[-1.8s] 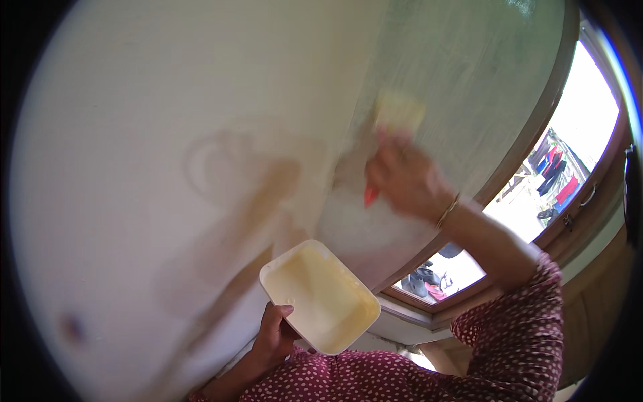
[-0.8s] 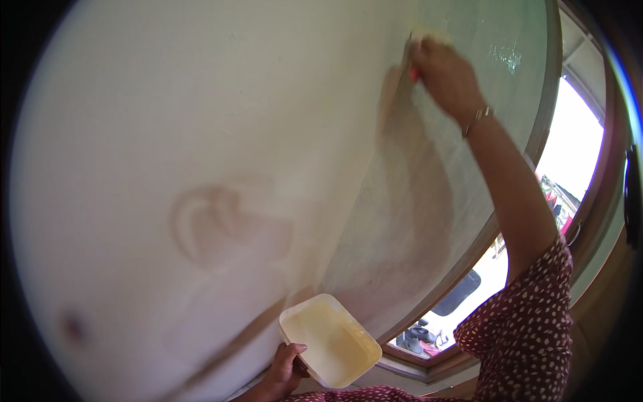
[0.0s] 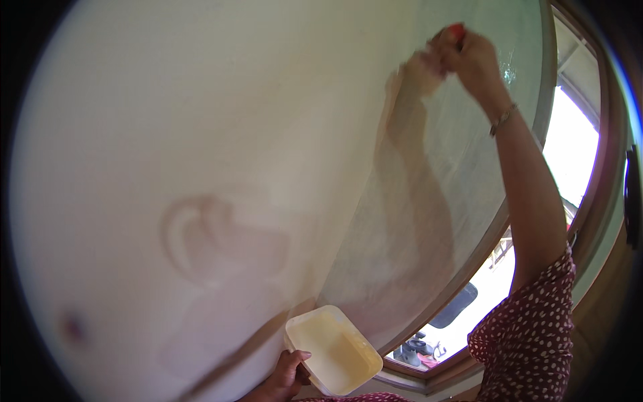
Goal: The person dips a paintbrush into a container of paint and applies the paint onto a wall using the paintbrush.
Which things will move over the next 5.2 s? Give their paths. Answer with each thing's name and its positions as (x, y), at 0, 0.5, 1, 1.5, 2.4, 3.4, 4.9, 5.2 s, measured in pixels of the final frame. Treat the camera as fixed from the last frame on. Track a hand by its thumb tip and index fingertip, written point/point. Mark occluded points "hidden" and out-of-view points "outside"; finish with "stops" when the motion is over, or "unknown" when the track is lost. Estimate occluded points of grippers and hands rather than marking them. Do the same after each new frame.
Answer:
white rectangular paint container: (334, 351) (331, 347) (337, 334) (329, 334) (337, 337) (336, 340) (322, 336) (322, 333)
paintbrush with red handle: (435, 58) (398, 149) (475, 19) (420, 144) (390, 191) (446, 34) (395, 106) (363, 250)
left hand: (306, 354)/(318, 348) (302, 346)/(308, 357) (310, 336)/(313, 347) (302, 336)/(308, 348) (310, 342)/(318, 339) (309, 343)/(317, 340) (296, 340)/(307, 333) (297, 335)/(309, 328)
right hand: (432, 42)/(438, 50) (397, 171)/(392, 165) (474, 25)/(472, 15) (426, 157)/(425, 154) (390, 221)/(386, 214) (451, 25)/(456, 38) (393, 129)/(393, 120) (361, 273)/(363, 270)

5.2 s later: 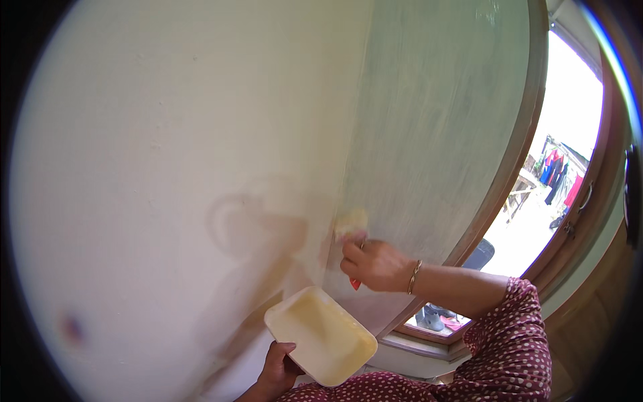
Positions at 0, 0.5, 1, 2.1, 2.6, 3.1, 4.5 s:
white rectangular paint container: (320, 336) (322, 338) (319, 338) (322, 335) (315, 333) (306, 328) (364, 332)
paintbrush with red handle: (353, 241) (418, 108) (434, 151) (496, 119) (425, 285) (475, 126) (574, 63)
left hand: (293, 343)/(307, 330) (292, 346)/(307, 333) (290, 343)/(306, 331) (292, 340)/(309, 325) (283, 341)/(299, 319) (279, 336)/(294, 317) (338, 338)/(350, 327)
right hand: (354, 268)/(356, 265) (420, 104)/(426, 104) (430, 195)/(430, 182) (498, 149)/(499, 138) (428, 297)/(430, 290) (469, 161)/(474, 151) (572, 56)/(569, 49)

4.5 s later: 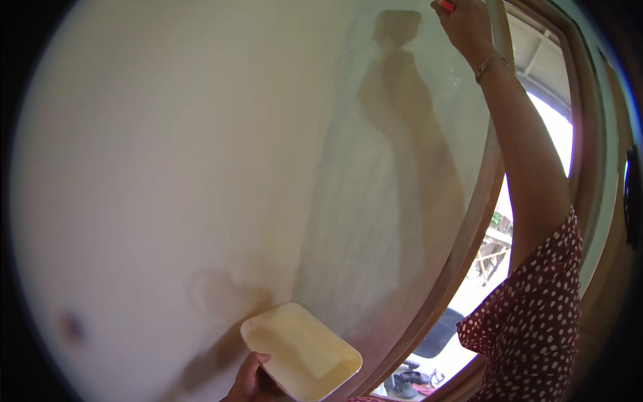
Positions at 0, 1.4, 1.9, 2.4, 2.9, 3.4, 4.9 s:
white rectangular paint container: (301, 352) hidden (317, 367) (288, 364) (318, 370) (335, 369) (335, 379)
paintbrush with red handle: (442, 3) hidden (390, 15) (328, 61) hidden hidden hidden
right hand: outside outside (391, 12)/(383, 8) (335, 43)/(341, 45) outside outside outside

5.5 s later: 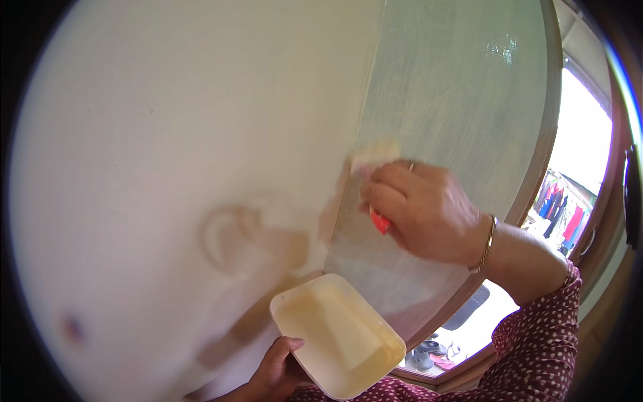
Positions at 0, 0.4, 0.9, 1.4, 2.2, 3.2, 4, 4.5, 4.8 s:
white rectangular paint container: (338, 336) (335, 334) (357, 336) (336, 340) (324, 336) (309, 335) (324, 333) stops
paintbrush with red handle: (375, 179) (419, 72) (471, 53) (430, 173) (393, 205) (382, 277) (466, 298) (364, 325) (358, 324)
left hand: (296, 337)/(315, 327) (296, 337)/(313, 328) (325, 342)/(337, 329) (302, 346)/(314, 330) (294, 339)/(308, 324) (277, 339)/(294, 321) (287, 335)/(305, 322) (291, 336)/(312, 324) (292, 334)/(315, 323)
right hand: (376, 201)/(386, 202) (423, 41)/(432, 47) (470, 58)/(473, 54) (433, 149)/(435, 156) (392, 222)/(395, 219) (380, 299)/(384, 290) (512, 285)/(501, 285) (378, 305)/(380, 306) (366, 304)/(369, 305)

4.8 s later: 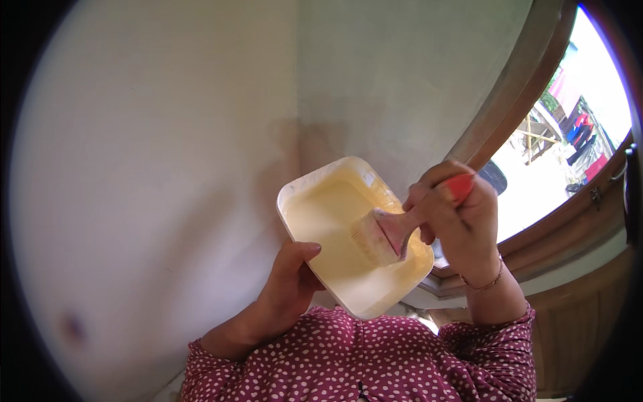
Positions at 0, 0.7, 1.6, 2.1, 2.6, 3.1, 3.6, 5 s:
white rectangular paint container: (355, 237) (352, 239) (356, 239) (343, 236) (321, 217) (315, 197) (304, 193) (305, 216)
paintbrush with red handle: (404, 224) (416, 216) (428, 221) (410, 208) hidden hidden hidden hidden
left hand: (320, 240)/(345, 217) (316, 242)/(336, 220) (311, 248)/(330, 225) (303, 250)/(323, 224) (282, 224)/(304, 212) (279, 211)/(298, 201) (272, 211)/(290, 203) (269, 236)/(288, 221)
right hand: (413, 197)/(416, 198) (445, 178)/(441, 192) (470, 204)/(458, 208) (451, 197)/(444, 204) unknown

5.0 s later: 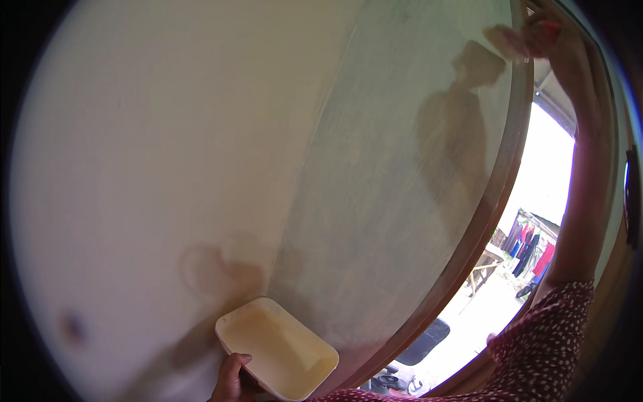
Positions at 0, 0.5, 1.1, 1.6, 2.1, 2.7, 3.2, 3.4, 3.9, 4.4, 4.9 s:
white rectangular paint container: (277, 348) (275, 343) (269, 346) (276, 352) (319, 379) outside (287, 361) (299, 358) (303, 362) stops
paintbrush with red handle: (520, 41) outside outside hidden hidden (456, 111) (424, 17) (417, 4) (437, 114) (487, 12) (427, 199)
left hand: (246, 356)/(260, 350) (240, 350)/(253, 342) (232, 354)/(247, 346) (240, 364)/(246, 343) (282, 399)/(291, 380) outside (246, 371)/(260, 369) (259, 366)/(272, 365) (261, 365)/(274, 360) (261, 366)/(275, 366) (262, 369)/(278, 361)
right hand: (516, 21)/(522, 23) outside outside outside outside (435, 71)/(447, 69) outside (419, 4)/outside (439, 82)/(443, 93) (480, 7)/(484, 9) (429, 195)/(437, 193)

